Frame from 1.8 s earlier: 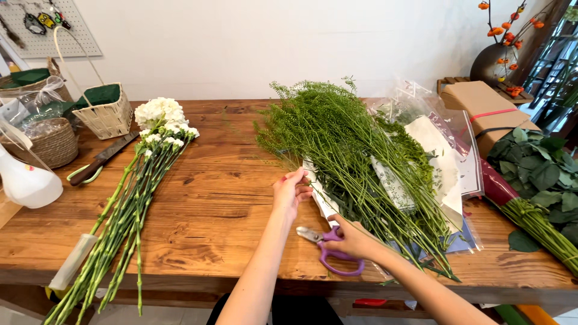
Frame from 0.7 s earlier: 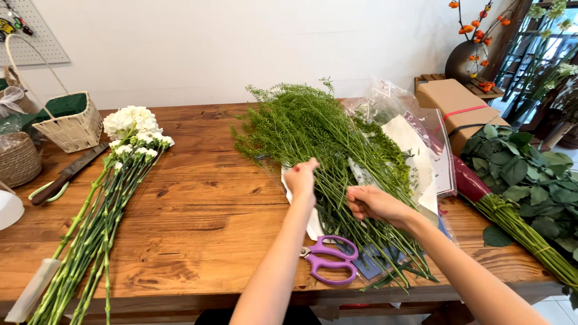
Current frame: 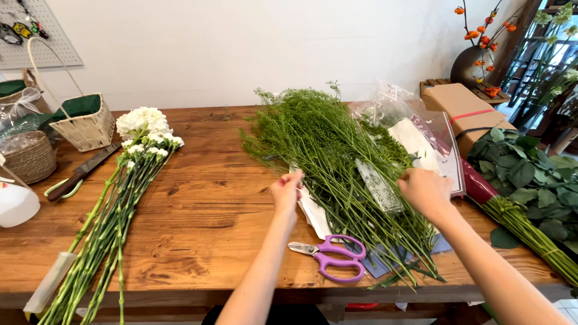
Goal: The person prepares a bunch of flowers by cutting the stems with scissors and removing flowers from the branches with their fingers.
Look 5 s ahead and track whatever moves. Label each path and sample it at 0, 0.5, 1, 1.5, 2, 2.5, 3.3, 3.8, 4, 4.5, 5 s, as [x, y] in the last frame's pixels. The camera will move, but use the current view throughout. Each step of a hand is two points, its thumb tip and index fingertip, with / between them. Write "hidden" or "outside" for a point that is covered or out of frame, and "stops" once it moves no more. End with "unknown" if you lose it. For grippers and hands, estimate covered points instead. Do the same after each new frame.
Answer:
thin green branching stem: [325, 172] [343, 175] [324, 182] [333, 187] [331, 177] [329, 175] [327, 175] [319, 170] [317, 177] [322, 174] [317, 184]
left hand: [301, 171]/[301, 178] [358, 198]/[355, 199] [332, 176]/[330, 183] [328, 152]/[315, 161] [318, 147]/[328, 153] [323, 151]/[328, 154] [318, 148]/[319, 153] [319, 152]/[321, 158] [303, 155]/[306, 160] [302, 148]/[309, 155] [288, 135]/[296, 140]
right hand: [401, 181]/[401, 182] [347, 170]/[345, 169] [331, 196]/[327, 196] [344, 208]/[340, 205] [336, 174]/[337, 164] [328, 175]/[323, 178] [334, 183]/[337, 197] [318, 165]/[314, 172] [320, 174]/[317, 183] [330, 175]/[328, 182] [334, 212]/[331, 212]

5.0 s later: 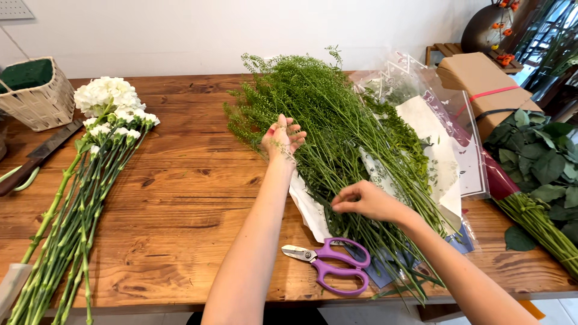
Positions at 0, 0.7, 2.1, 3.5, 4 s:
thin green branching stem: [314, 176] [326, 171] [337, 176] [277, 164] [153, 210]
left hand: [280, 115]/[289, 121] [300, 135]/[307, 146] [342, 166]/[336, 168] [275, 159]/[281, 168] [155, 218]/[155, 221]
right hand: [333, 211]/[330, 210] [357, 189]/[352, 200] [344, 187]/[338, 195] [303, 191]/[305, 184] [279, 236]/[278, 229]

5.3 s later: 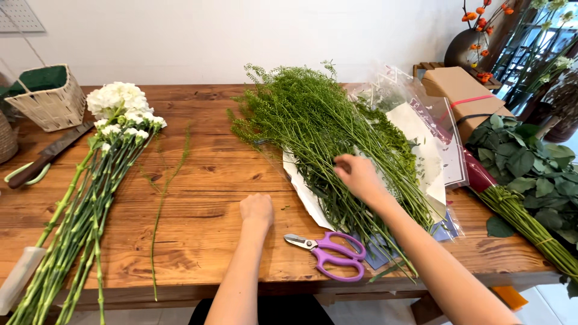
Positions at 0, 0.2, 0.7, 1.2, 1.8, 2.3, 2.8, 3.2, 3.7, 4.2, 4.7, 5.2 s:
thin green stem with feathery tips: hidden [344, 181] [338, 158] [297, 174] [300, 164] [311, 163] [324, 155] [346, 149] [351, 155] [334, 157] [333, 165] [335, 163]
left hand: [263, 202]/[266, 206] [266, 204]/[268, 208] [265, 203]/[268, 205] [252, 138]/[262, 144] [293, 140]/[308, 152] [279, 142]/[294, 149] [259, 139]/[269, 142] [277, 144]/[289, 148] [366, 168]/[358, 177] [339, 145]/[339, 151] [299, 124]/[309, 137] [312, 133]/[309, 134]
right hand: [333, 171]/[332, 162] [345, 189]/[347, 187] [341, 157]/[335, 157] [343, 201]/[340, 204] [318, 171]/[323, 186] [346, 175]/[356, 188] [401, 165]/[396, 163] [441, 156]/[437, 151] [353, 146]/[349, 148] [338, 160]/[334, 162] [354, 180]/[349, 178] [366, 176]/[356, 170]

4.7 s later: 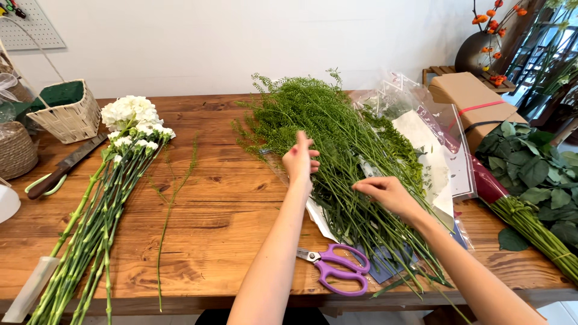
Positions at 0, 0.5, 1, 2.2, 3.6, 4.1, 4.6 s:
thin green stem with feathery tips: [336, 172] [338, 170] [330, 166] [334, 165] [340, 163] [359, 163] [354, 145]
left hand: [302, 131]/[313, 144] [316, 140]/[313, 141] [333, 157]/[329, 160] [332, 147]/[332, 147] [310, 142]/[314, 147] [335, 140]/[345, 149] [363, 133]/[360, 147]
right hand: [356, 187]/[352, 185] [369, 183]/[360, 177] [334, 164]/[328, 165] [343, 164]/[347, 150] [356, 162]/[354, 157] [376, 162]/[374, 153] [351, 151]/[348, 149]

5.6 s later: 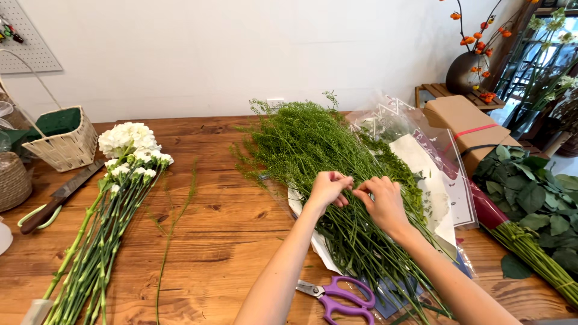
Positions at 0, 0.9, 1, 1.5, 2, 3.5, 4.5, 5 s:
purple scissors: [336, 298] [336, 298] [336, 298] [336, 298] [336, 298] [336, 298] [335, 275] [346, 216]
thin green stem with feathery tips: [350, 189] [350, 176] [347, 179] [307, 155] [329, 171] [306, 196] [296, 207] [306, 207]
left hand: [351, 179]/[350, 185] [336, 142]/[331, 153] [364, 173]/[357, 179] [308, 151]/[318, 158] [320, 169]/[324, 179] [299, 195]/[304, 204] [290, 202]/[289, 207] [299, 204]/[299, 208]
right hand: [352, 193]/[357, 195] [362, 175]/[347, 182] [348, 175]/[334, 179] [350, 174]/[342, 170] [362, 147]/[364, 147] [370, 186]/[372, 192] [349, 291]/[343, 277] [344, 204]/[338, 228]

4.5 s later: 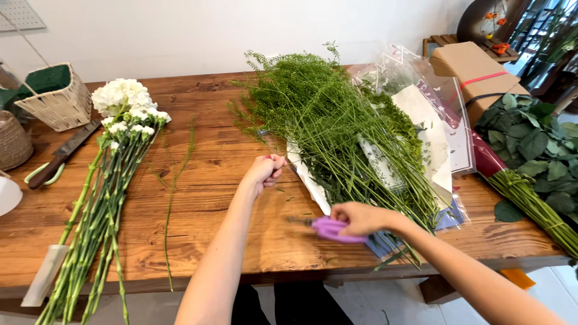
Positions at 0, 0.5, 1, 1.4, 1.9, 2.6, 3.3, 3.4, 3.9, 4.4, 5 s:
purple scissors: [329, 227] [341, 170] [347, 171] [347, 169] [382, 149] [323, 194] [311, 205] [312, 205] [314, 221] [317, 225] [317, 225]
thin green stem with feathery tips: [287, 158] [296, 157] [301, 158] [301, 156] [276, 145] [214, 158] [175, 178] [178, 171] [171, 179] stops
long green leafy sprig: hidden hidden hidden hidden hidden hidden hidden hidden hidden [330, 177] [334, 113]
left hand: [285, 158]/[284, 163] [294, 160]/[294, 163] [302, 161]/[302, 164] [300, 162]/[299, 165] [281, 144]/[286, 148] [221, 144]/[227, 149] [181, 166]/[168, 165] [190, 164]/[183, 162] [320, 151]/[318, 155] [330, 174]/[327, 178] [366, 167]/[363, 167]
right hand: [342, 241]/[337, 229] [338, 157]/[332, 181] [345, 153]/[335, 181] [345, 153]/[339, 179] [382, 135]/[366, 152] [309, 189]/[310, 208] [299, 211]/[309, 221] [299, 212]/[311, 220] [312, 224]/[318, 216] [352, 184]/[350, 162] [358, 146]/[349, 143]

